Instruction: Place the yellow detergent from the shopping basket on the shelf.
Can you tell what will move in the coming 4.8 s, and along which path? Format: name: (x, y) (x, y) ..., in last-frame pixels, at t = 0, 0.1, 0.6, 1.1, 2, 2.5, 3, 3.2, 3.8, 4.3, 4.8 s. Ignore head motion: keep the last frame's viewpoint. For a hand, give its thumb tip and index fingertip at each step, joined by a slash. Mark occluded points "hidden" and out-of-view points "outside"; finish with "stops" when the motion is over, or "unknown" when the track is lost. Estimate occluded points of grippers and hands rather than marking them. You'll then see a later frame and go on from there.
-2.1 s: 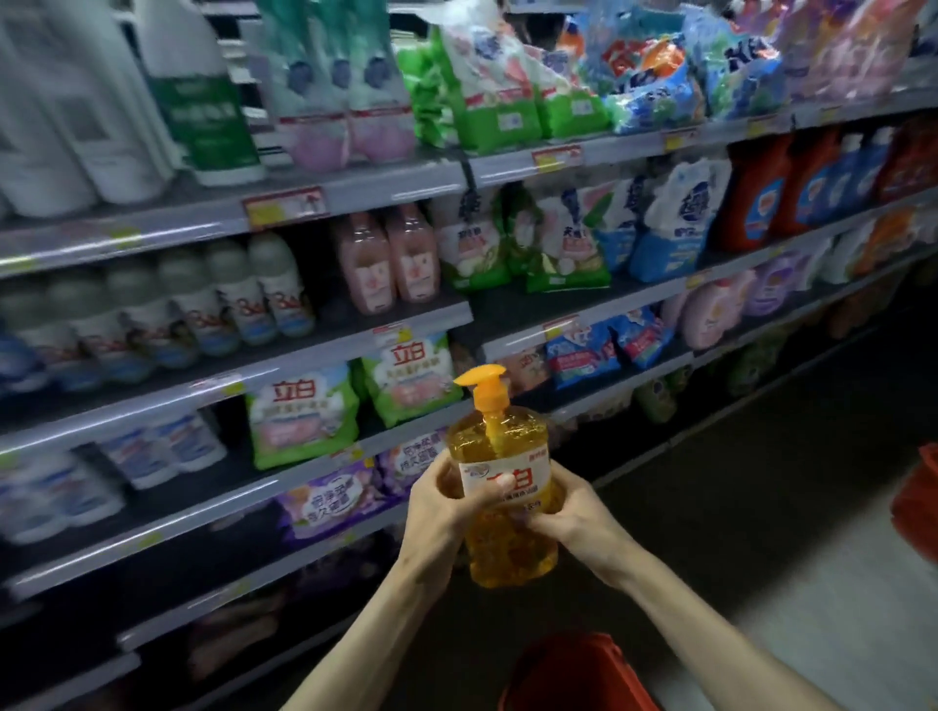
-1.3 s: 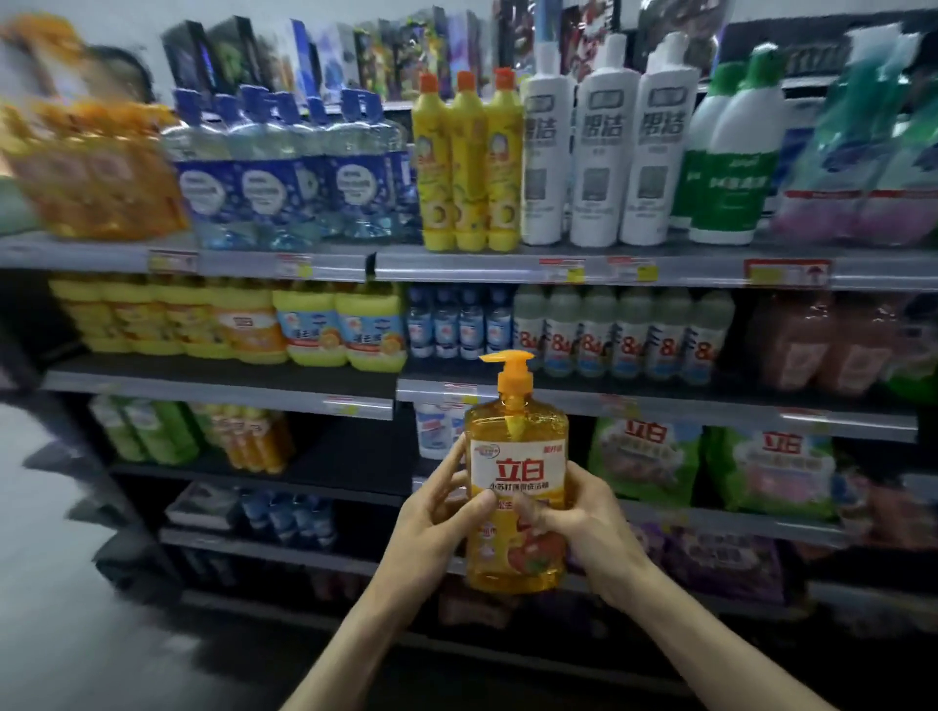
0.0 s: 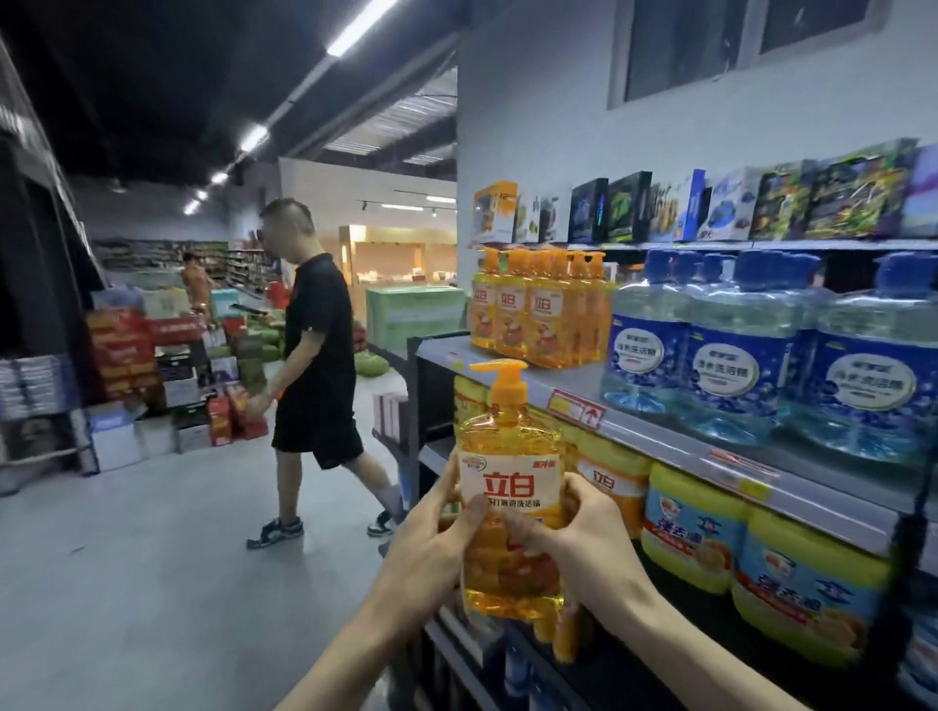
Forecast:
yellow detergent pump bottle: (511, 509) (482, 471) (463, 377) (462, 309) (464, 308) (468, 310) (477, 312) (475, 311) stops
left hand: (488, 488)/(474, 441) (456, 450)/(451, 412) (438, 361)/(444, 336) (441, 303)/(450, 285) (441, 290)/(447, 276) (444, 310)/(455, 291) (451, 314)/(471, 306) (446, 310)/(470, 307) (442, 323)/(454, 312) (466, 335)/(482, 314) (507, 341)/(509, 340)
right hand: (497, 515)/(524, 478) (463, 476)/(496, 446) (443, 377)/(470, 359) (447, 316)/(470, 293) (444, 304)/(467, 297) (452, 319)/(469, 307) (459, 323)/(470, 316) (461, 324)/(468, 318) (456, 326)/(479, 321) (487, 340)/(508, 337) (526, 335)/(547, 345)

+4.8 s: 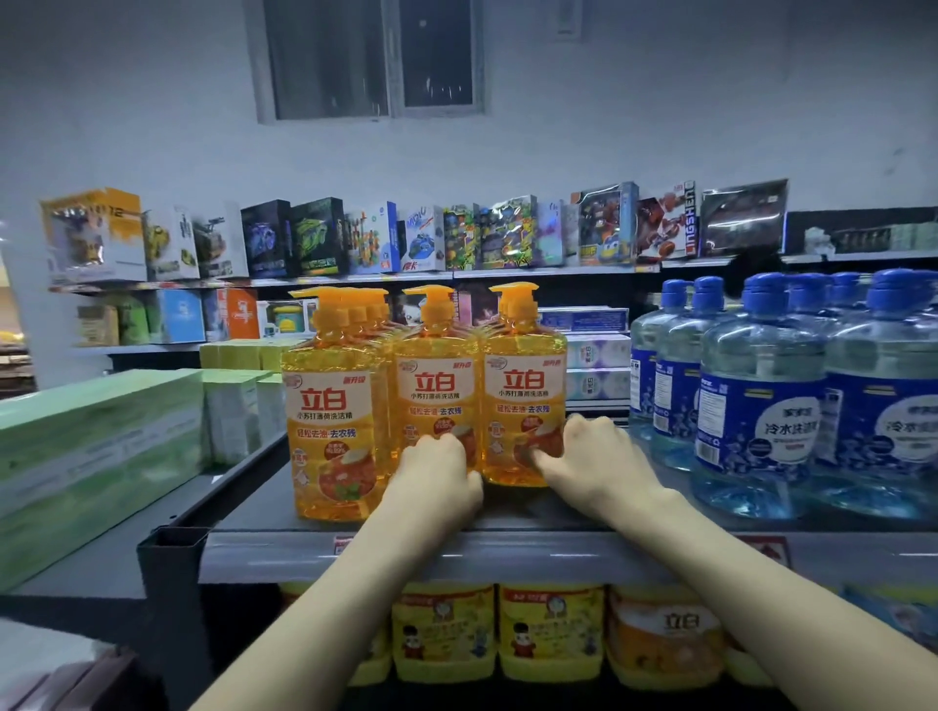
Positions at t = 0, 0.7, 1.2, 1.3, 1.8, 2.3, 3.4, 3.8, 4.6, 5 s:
left hand: (474, 466)/(458, 460) (447, 446)/(451, 451) (471, 456)/(456, 467) (473, 462)/(459, 472) (657, 513)/(617, 500) (800, 494)/(727, 435) (797, 484)/(726, 405) (824, 489)/(719, 421) (816, 488)/(711, 438) (814, 484)/(707, 447)
right hand: (520, 446)/(552, 450) (518, 447)/(523, 440) (517, 447)/(544, 440) (525, 456)/(555, 448) (705, 520)/(703, 480) outside/(925, 475) (892, 474)/(933, 419) (933, 440)/outside (886, 438)/(908, 446) (915, 446)/(928, 447)

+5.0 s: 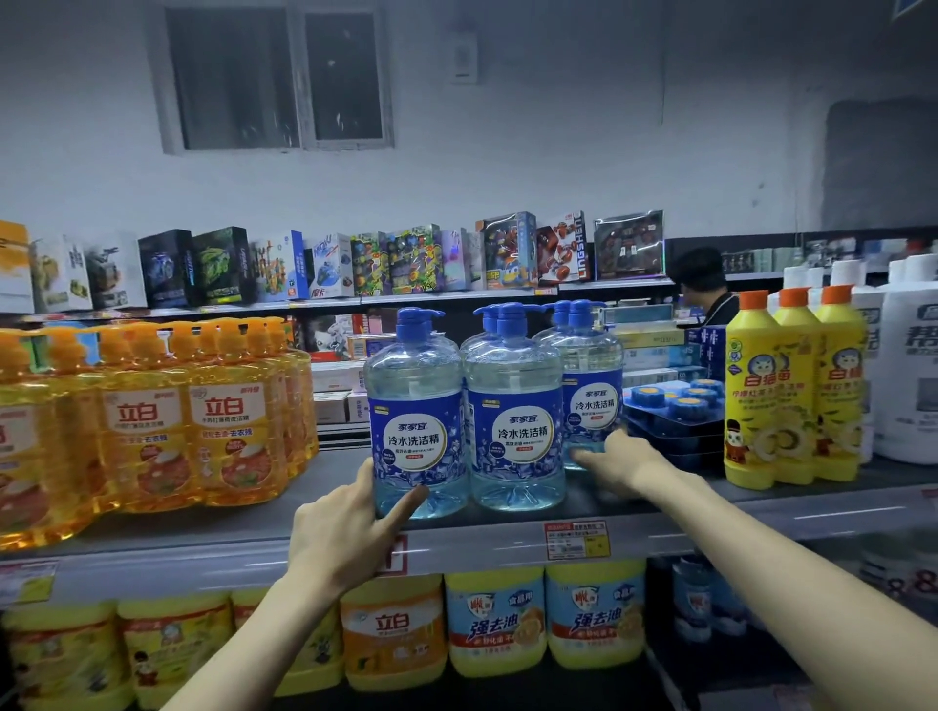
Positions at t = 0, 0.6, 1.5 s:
left hand: (422, 485)/(383, 458) (373, 560)/(353, 493) outside
right hand: (573, 447)/(602, 447) (425, 535)/(449, 488) outside/(214, 684)

